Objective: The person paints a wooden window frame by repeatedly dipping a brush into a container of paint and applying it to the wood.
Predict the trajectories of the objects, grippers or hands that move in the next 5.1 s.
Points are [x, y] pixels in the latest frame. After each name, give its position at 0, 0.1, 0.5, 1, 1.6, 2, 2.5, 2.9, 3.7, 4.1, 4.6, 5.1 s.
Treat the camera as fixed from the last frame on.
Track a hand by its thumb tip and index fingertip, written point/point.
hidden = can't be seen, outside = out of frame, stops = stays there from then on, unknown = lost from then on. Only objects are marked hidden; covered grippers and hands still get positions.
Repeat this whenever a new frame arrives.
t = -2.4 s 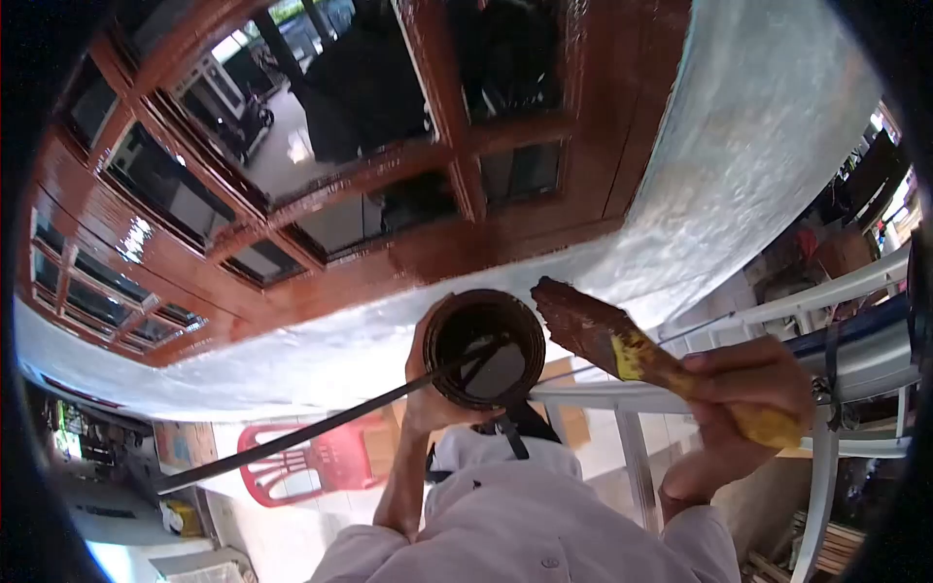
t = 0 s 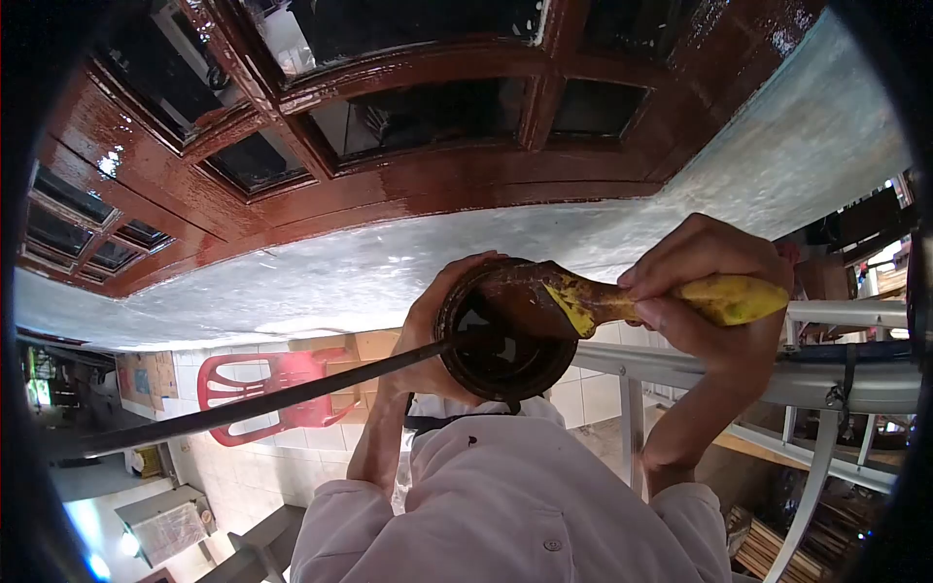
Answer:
paintbrush with yellow handle: [605, 303] [604, 298] [662, 249] [796, 144] hidden hidden hidden hidden [735, 193] [632, 332] [552, 361] [555, 356]
can of brown paint: hidden [507, 328] [497, 324] [490, 308] [488, 304] [489, 307] [488, 307] [485, 312] stops
long dark stirring rod: hidden [289, 410] [294, 374] [290, 339] [292, 332] [291, 331] [293, 329] [288, 338] [279, 353] [283, 311] [282, 322] [283, 326]
right hand: [648, 305]/[650, 288] [646, 298]/[651, 276] [755, 235]/[735, 210] [884, 205]/[865, 177] unknown

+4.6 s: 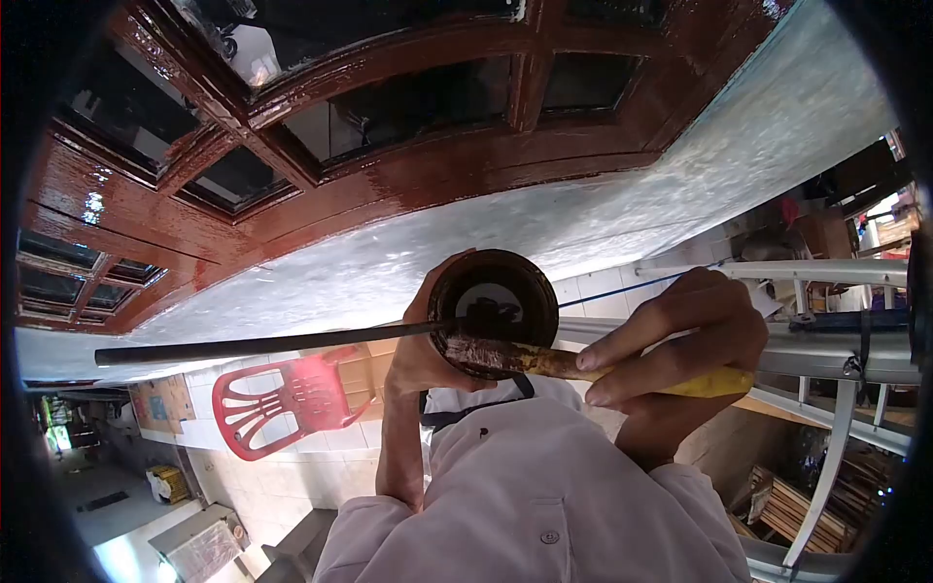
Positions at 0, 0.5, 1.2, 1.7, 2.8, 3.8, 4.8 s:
paintbrush with yellow handle: [571, 364] [575, 360] [557, 303] [555, 324] [612, 304] [604, 367] [562, 375]
can of brown paint: [493, 313] [495, 311] [500, 317] [502, 318] [492, 323] [513, 349] [504, 354]
long dark stirring rod: [284, 344] [286, 348] [298, 238] [298, 236] [338, 148] [325, 178] [325, 220]
left hand: [492, 384]/[467, 256] [498, 381]/[471, 253] [505, 385]/[470, 261] [505, 388]/[473, 263] [497, 387]/[467, 258] [513, 417]/[481, 280] [510, 431]/[473, 280]
right hand: [596, 409]/[607, 390] [610, 430]/[624, 410] [586, 356]/[601, 340] [591, 360]/[606, 335] [681, 319]/[686, 295] [663, 395]/[661, 385] [571, 405]/[571, 398]

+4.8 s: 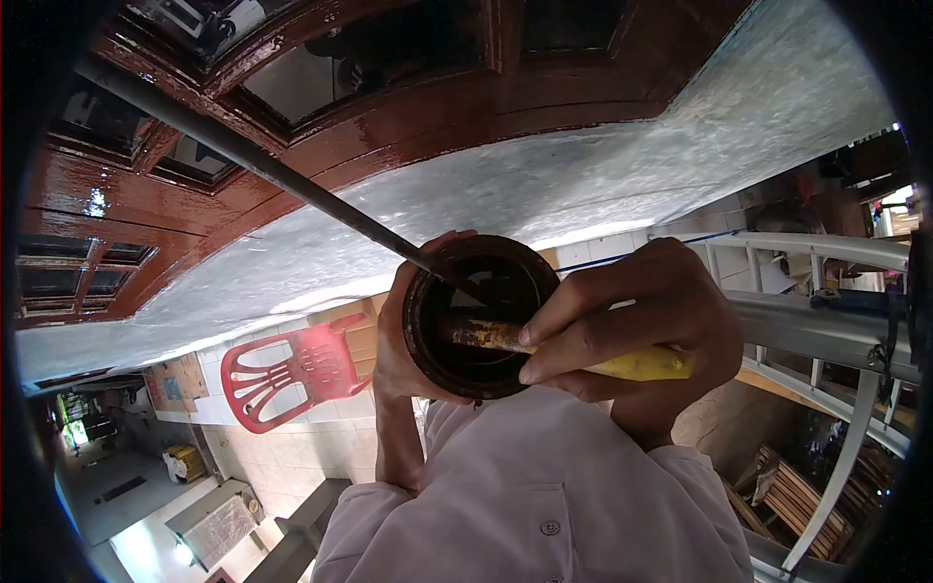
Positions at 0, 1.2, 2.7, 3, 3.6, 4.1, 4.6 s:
paintbrush with yellow handle: [536, 341] [642, 239] hidden hidden hidden hidden hidden
can of brown paint: [483, 316] [485, 305] [451, 292] [445, 290] [436, 296] stops
long dark stirring rod: [284, 178] [266, 166] [263, 205] [266, 207] [265, 217] stops
left hand: [489, 404]/[450, 234] [497, 385]/[448, 230] [487, 375]/[404, 241] [482, 376]/[407, 237] [471, 371]/[394, 243] unknown
right hand: [549, 379]/[545, 370] [756, 194]/[725, 172] unknown

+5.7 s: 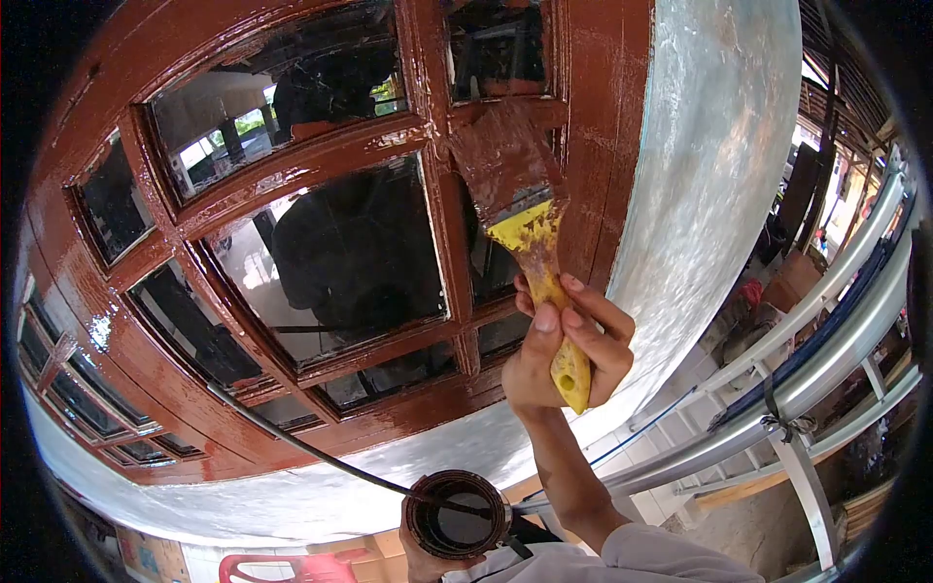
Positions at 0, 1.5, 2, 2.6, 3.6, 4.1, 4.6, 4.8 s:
paintbrush with yellow handle: [531, 243] [523, 235] [534, 239] [544, 236] [584, 236] [609, 259] [560, 245] [555, 243]
right hand: [539, 312]/[573, 312] [509, 308]/[538, 305] [518, 318]/[554, 319] [532, 306]/[567, 310] [588, 303]/[614, 309] [656, 309]/[651, 317] [589, 299]/[602, 310] [582, 298]/[596, 310]

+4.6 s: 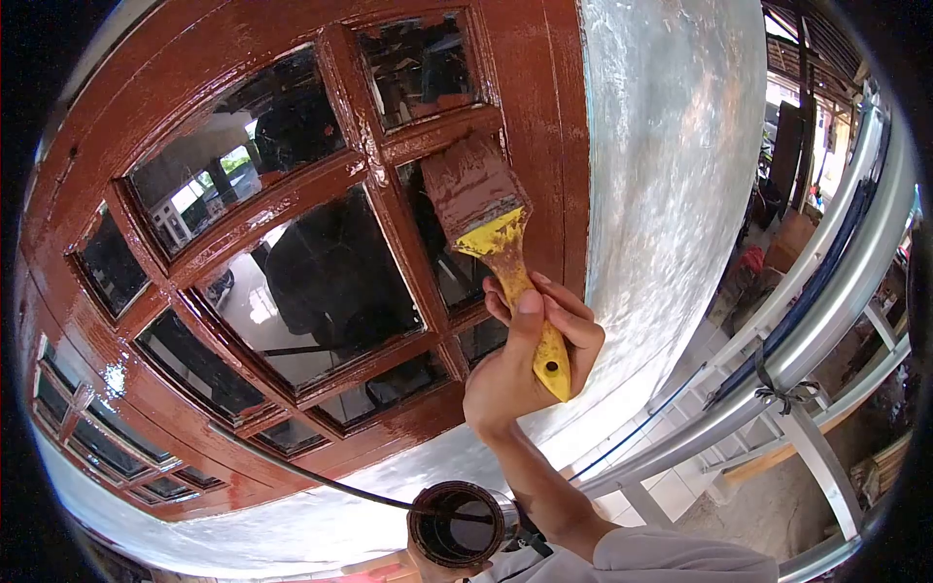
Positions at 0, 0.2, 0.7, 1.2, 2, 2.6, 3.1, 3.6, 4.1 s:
paintbrush with yellow handle: [499, 248] [493, 247] [475, 246] [491, 244] [534, 263] [486, 469] [469, 511] [461, 516] [455, 519]
long dark stirring rod: [338, 485] [334, 489] hidden hidden hidden [318, 477] [327, 486] stops
right hand: [532, 296]/[551, 304] [525, 296]/[546, 305] [509, 297]/[528, 307] [527, 293]/[544, 304] [605, 304]/[601, 304] [529, 459]/[534, 439] [471, 522]/[483, 514] [476, 530]/[473, 520] [469, 529]/[466, 522]

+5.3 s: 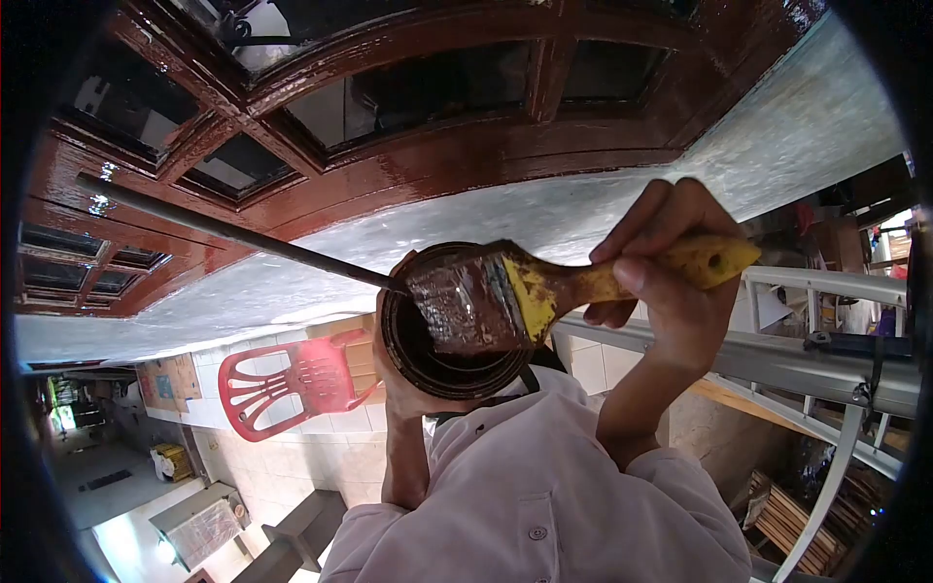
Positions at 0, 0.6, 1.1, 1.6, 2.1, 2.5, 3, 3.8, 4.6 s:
paintbrush with yellow handle: [561, 290] [570, 301] [550, 345] [563, 301] [574, 264] [644, 214] [600, 269] [612, 346] [663, 276]
can of brown paint: [458, 321] [465, 313] [464, 314] [462, 313] [463, 316] [464, 312] [483, 311] [460, 301] [457, 297]
long dark stirring rod: [255, 239] [247, 234] [247, 244] [254, 242] [257, 245] [279, 250] [268, 236] [244, 256] [255, 256]
left hand: [484, 390]/[415, 280] [509, 377]/[409, 267] [503, 378]/[420, 272] [497, 381]/[420, 273] [500, 381]/[428, 284] [503, 382]/[426, 271] [519, 383]/[433, 259] [509, 365]/[402, 252] [504, 361]/[404, 258]
right hand: [619, 262]/[635, 245] [643, 267]/[651, 268] [608, 321]/[629, 311] [638, 237]/[638, 248] [639, 205]/[637, 214] [714, 219]/[696, 207] [653, 238]/[641, 243] [694, 347]/[704, 338] [762, 261]/[749, 237]

